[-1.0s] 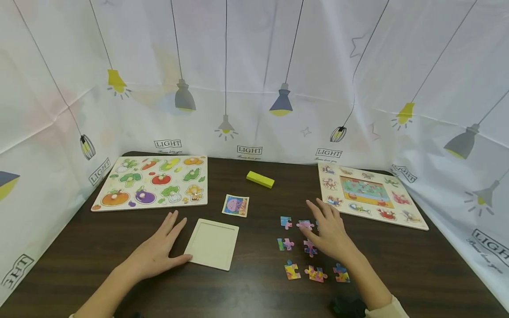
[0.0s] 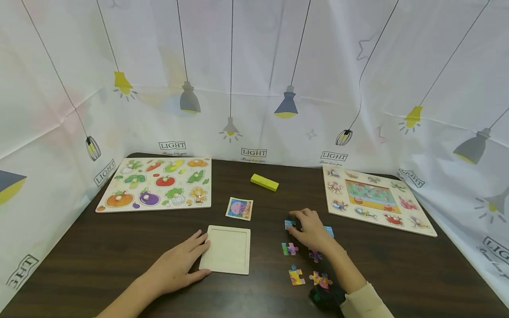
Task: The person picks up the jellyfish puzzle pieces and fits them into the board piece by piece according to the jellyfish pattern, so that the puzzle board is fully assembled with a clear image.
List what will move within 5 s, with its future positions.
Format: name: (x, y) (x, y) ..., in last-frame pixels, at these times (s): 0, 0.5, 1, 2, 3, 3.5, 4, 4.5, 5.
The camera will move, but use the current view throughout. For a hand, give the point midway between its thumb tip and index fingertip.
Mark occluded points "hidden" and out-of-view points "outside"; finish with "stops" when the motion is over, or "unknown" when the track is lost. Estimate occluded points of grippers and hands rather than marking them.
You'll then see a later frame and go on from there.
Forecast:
square wooden puzzle board: (225, 250) (233, 252) (238, 254) stops
blue and pink corner puzzle piece: (289, 225) (289, 225) (290, 225) (284, 222) (245, 237) (230, 238) (226, 242) stops
left hand: (221, 253) (229, 259) (232, 262) (230, 257) stops
right hand: (296, 218) (296, 222) (295, 223) (294, 217) (257, 231) (242, 232) (238, 235) (234, 240) (233, 242)

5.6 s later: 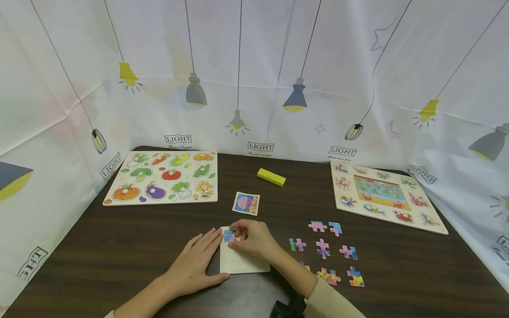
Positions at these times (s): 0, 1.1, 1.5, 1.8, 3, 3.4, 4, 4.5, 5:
right hand: (240, 235) (243, 230) (258, 223) (285, 216) (326, 220) stops

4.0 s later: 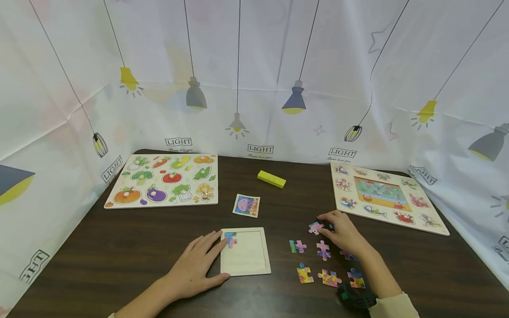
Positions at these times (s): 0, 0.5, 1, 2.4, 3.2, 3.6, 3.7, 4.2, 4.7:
pink jellyfish head puzzle piece: (316, 228) (316, 227) (314, 226) (285, 227) (259, 230) (245, 236) (244, 237) (242, 238) (240, 239)
right hand: (325, 222) (325, 224) (325, 224) (297, 222) (271, 226) (260, 229) (259, 230) (257, 233) (254, 235)

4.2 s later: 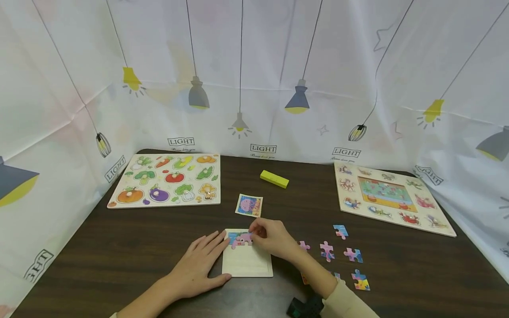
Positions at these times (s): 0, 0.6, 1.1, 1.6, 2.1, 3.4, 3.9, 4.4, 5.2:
right hand: (260, 233) (257, 235) (255, 236) (255, 235) (257, 234) (262, 230) (282, 224) (313, 219) (346, 226)

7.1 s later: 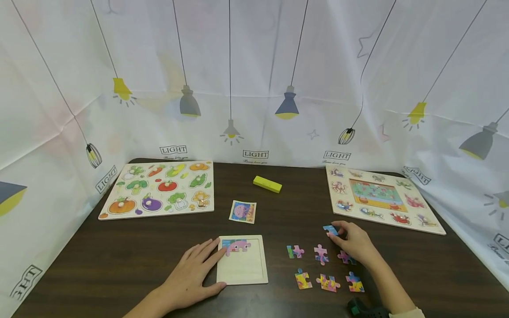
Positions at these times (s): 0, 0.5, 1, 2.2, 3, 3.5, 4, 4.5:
blue and pink corner puzzle piece: (330, 231) (333, 230) (333, 230) (291, 232) (258, 240) (254, 243) stops
right hand: (337, 227) (339, 229) (341, 226) (301, 227) (269, 235) (265, 237) stops

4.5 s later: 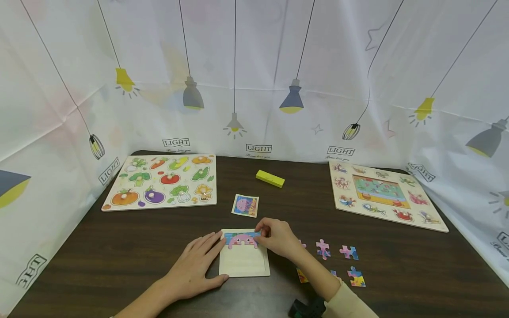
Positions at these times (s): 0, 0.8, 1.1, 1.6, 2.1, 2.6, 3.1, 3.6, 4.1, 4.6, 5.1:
green and pink edge puzzle piece: (297, 247) (297, 247) (297, 247) (297, 247) (296, 246) (297, 247) (297, 244) (294, 241) (281, 239) (261, 242) (243, 246)
right hand: (264, 234) (265, 234) (274, 232) (294, 230) (303, 239) (305, 244) (305, 241) (300, 237) (288, 233) (271, 234) (254, 238)

